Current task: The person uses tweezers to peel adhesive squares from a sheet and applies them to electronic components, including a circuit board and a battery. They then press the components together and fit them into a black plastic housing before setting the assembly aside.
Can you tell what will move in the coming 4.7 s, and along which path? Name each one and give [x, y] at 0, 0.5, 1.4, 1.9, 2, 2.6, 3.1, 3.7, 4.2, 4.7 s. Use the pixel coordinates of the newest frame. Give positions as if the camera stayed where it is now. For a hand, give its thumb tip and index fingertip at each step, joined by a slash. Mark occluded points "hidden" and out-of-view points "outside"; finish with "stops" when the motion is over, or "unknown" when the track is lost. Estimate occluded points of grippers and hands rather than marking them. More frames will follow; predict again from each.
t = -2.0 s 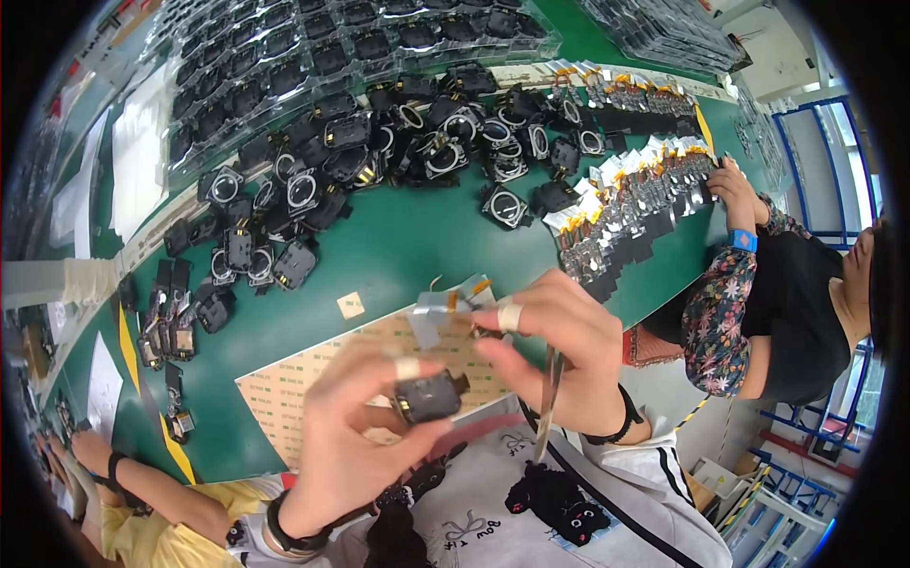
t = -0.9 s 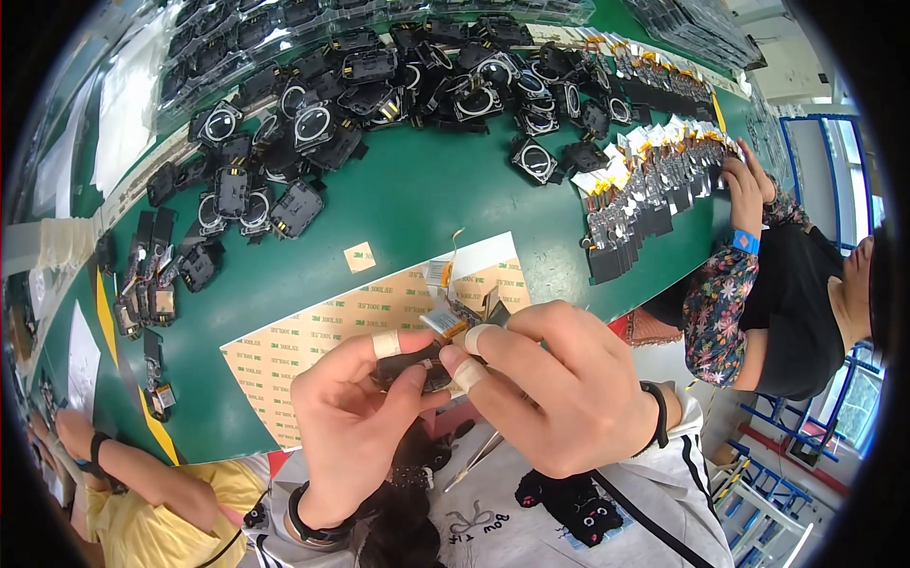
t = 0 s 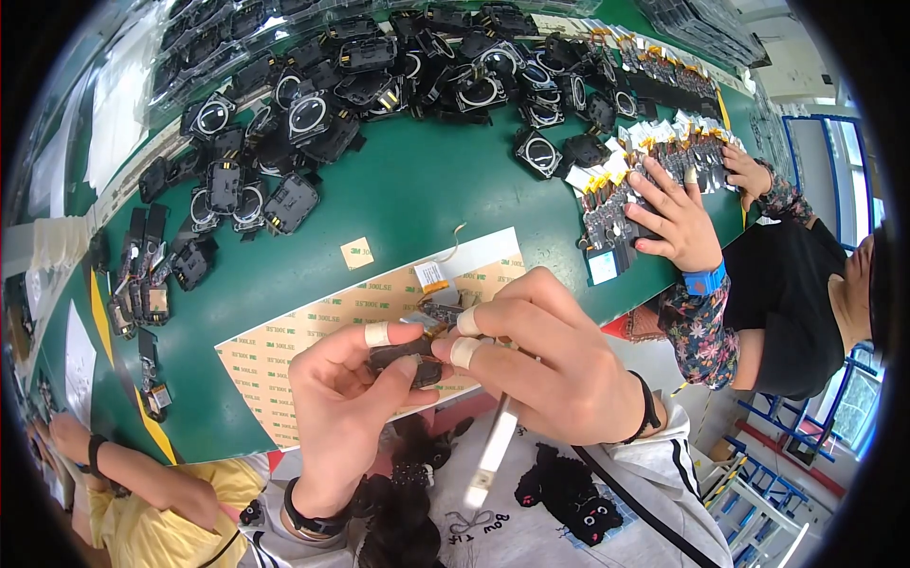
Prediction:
metal tweezers: [503, 423] [497, 420] [514, 418] [538, 417] [547, 417] [563, 417] [668, 268] [563, 226] [539, 238] [573, 243]
black plastic housing: [405, 362] [399, 357] [409, 359] [424, 363] [430, 364] [441, 364] [334, 310] [369, 289] [346, 297] [362, 300]
circuit board with battery and screen: [444, 328] [439, 326] [449, 325] [466, 322] [472, 320] [482, 321] [369, 260] [412, 249] [387, 260] [404, 265]
tan adhesive square: hidden hidden hidden hidden hidden hidden hidden [487, 281] [462, 303] [474, 283]
left hand: [408, 362]/[413, 325] [403, 356]/[408, 319] [409, 357]/[415, 317] [423, 362]/[432, 318] [429, 365]/[439, 319] [442, 361]/[447, 318] [326, 310]/[311, 265] [367, 286]/[357, 254] [343, 296]/[337, 264] [362, 299]/[355, 267]
right hand: [471, 373]/[457, 345] [464, 364]/[450, 342] [477, 363]/[469, 340] [496, 370]/[490, 341] [502, 369]/[500, 339] [517, 366]/[515, 338] [601, 274]/[573, 280] [525, 253]/[531, 228] [494, 272]/[506, 251] [528, 261]/[548, 240]

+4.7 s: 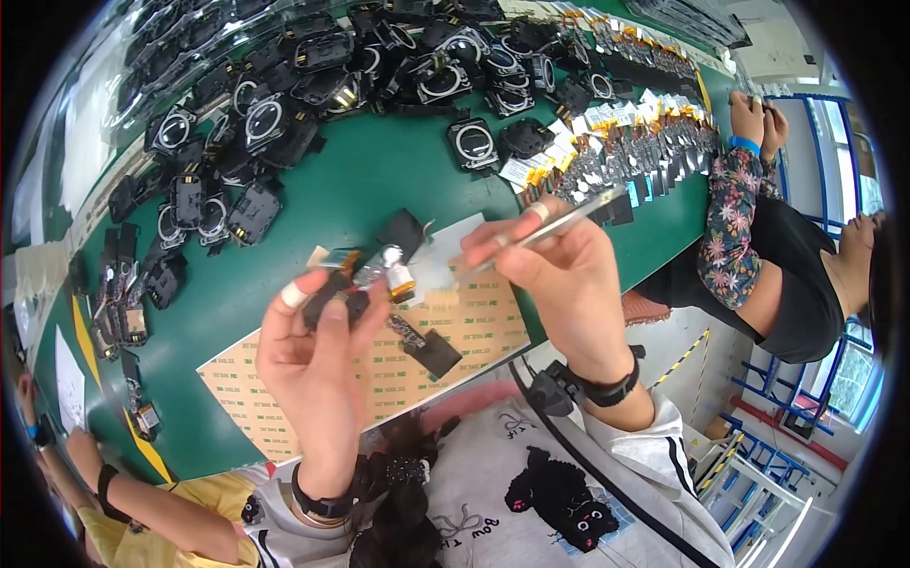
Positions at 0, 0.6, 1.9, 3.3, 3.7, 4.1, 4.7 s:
metal tweezers: [543, 231] [515, 311] [521, 359] [456, 364] [376, 287] [330, 278] [316, 321]
black plastic housing: [334, 302] [359, 373] [355, 373] [164, 458] [198, 505] [155, 448] [251, 405]
circuit board with battery and screen: [374, 264] [384, 320] [388, 319] [186, 430] [227, 442] [185, 406] [276, 399]
circuit board with battery and screen: [409, 335] [409, 335] [409, 335] [379, 335] [381, 349] [384, 367] [384, 367]
sheet of 3M adhesive squares: [374, 352] [374, 352] [374, 352] [339, 355] [323, 382] stops
tan adhesive square: [444, 278] [371, 367] [367, 365] hidden hidden hidden [270, 388]
left hand: [334, 302]/[325, 270] [366, 363]/[361, 318] [368, 353]/[363, 313] [192, 361]/[174, 330] [202, 339]/[186, 306] [195, 334]/[180, 306] [315, 380]/[286, 330]
right hand: [498, 253]/[517, 230] [422, 336]/[435, 313] [432, 338]/[420, 345] [462, 377]/[447, 362] [360, 316]/[355, 283] [321, 290]/[312, 263] [326, 330]/[299, 303]

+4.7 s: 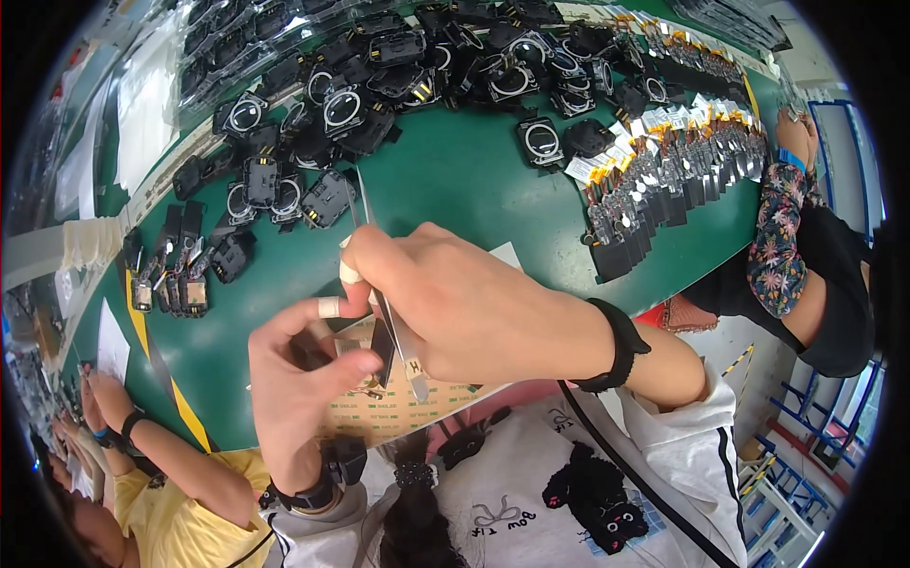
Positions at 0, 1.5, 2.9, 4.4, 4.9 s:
metal tweezers: [387, 298] [445, 228] hidden [147, 44] [140, 70]
black plastic housing: [338, 348] [165, 381] [172, 405] stops
circuit board with battery and screen: [373, 335] [158, 356] [160, 373] stops
tan adhesive square: [346, 348] hidden [170, 408] stops
left hand: [379, 359]/[352, 309] [157, 396]/[152, 407] [445, 354]/[407, 308] [255, 354]/[255, 344] [252, 355]/[254, 346]
right hand: [394, 309]/[373, 278] [426, 274]/[418, 230] unknown

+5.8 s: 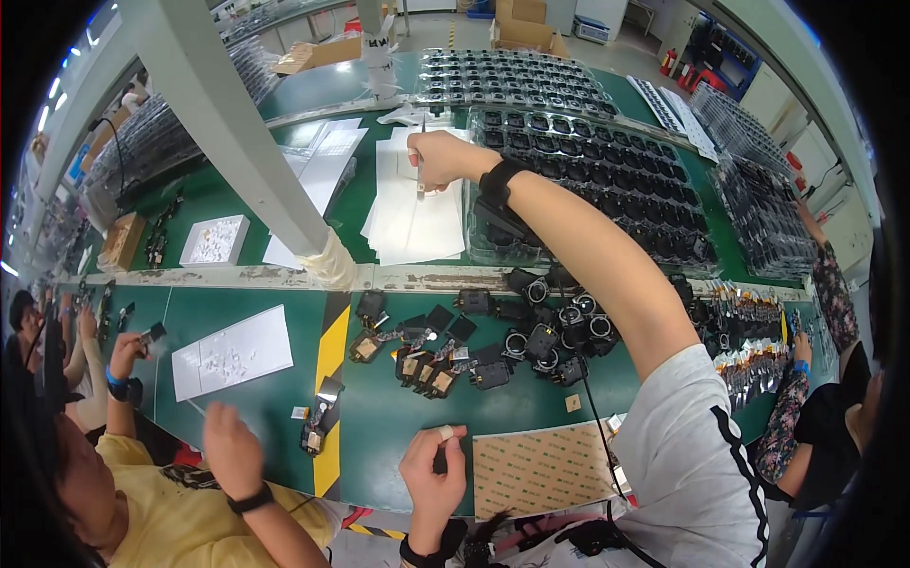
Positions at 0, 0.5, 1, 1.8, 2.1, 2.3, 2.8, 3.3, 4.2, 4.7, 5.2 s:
metal tweezers: [421, 159] [414, 172] [486, 104] [638, 460] [633, 447] [623, 449] [655, 448] [674, 486] [656, 453] [651, 451] [649, 449]
circuit board with battery and screen: [622, 465] [622, 465] [622, 465] [612, 433] [617, 436] [610, 437] [630, 442] [635, 494] [649, 468] [635, 474] [628, 471]
black plastic housing: [570, 371] [570, 371] [570, 371] [570, 371] [570, 371] [570, 371] [572, 370] [612, 444] [603, 466] [597, 467] [593, 466]
left hand: [453, 436]/[457, 432] [454, 435]/[459, 431] [458, 444]/[458, 433] [577, 473]/[588, 444] [577, 418]/[596, 388] [551, 381]/[568, 354] [561, 385]/[575, 351] [605, 460]/[618, 428] [603, 476]/[611, 453] [596, 475]/[609, 454] [594, 469]/[604, 453]
right hand: [428, 178]/[422, 165] [415, 178]/[415, 164] [445, 114]/[470, 125] [619, 466]/[638, 450] [623, 455]/[637, 440] [619, 448]/[632, 439] [634, 449]/[649, 435] [655, 503]/[664, 499] [630, 467]/[650, 447] [622, 467]/[645, 448] [618, 469]/[644, 442]

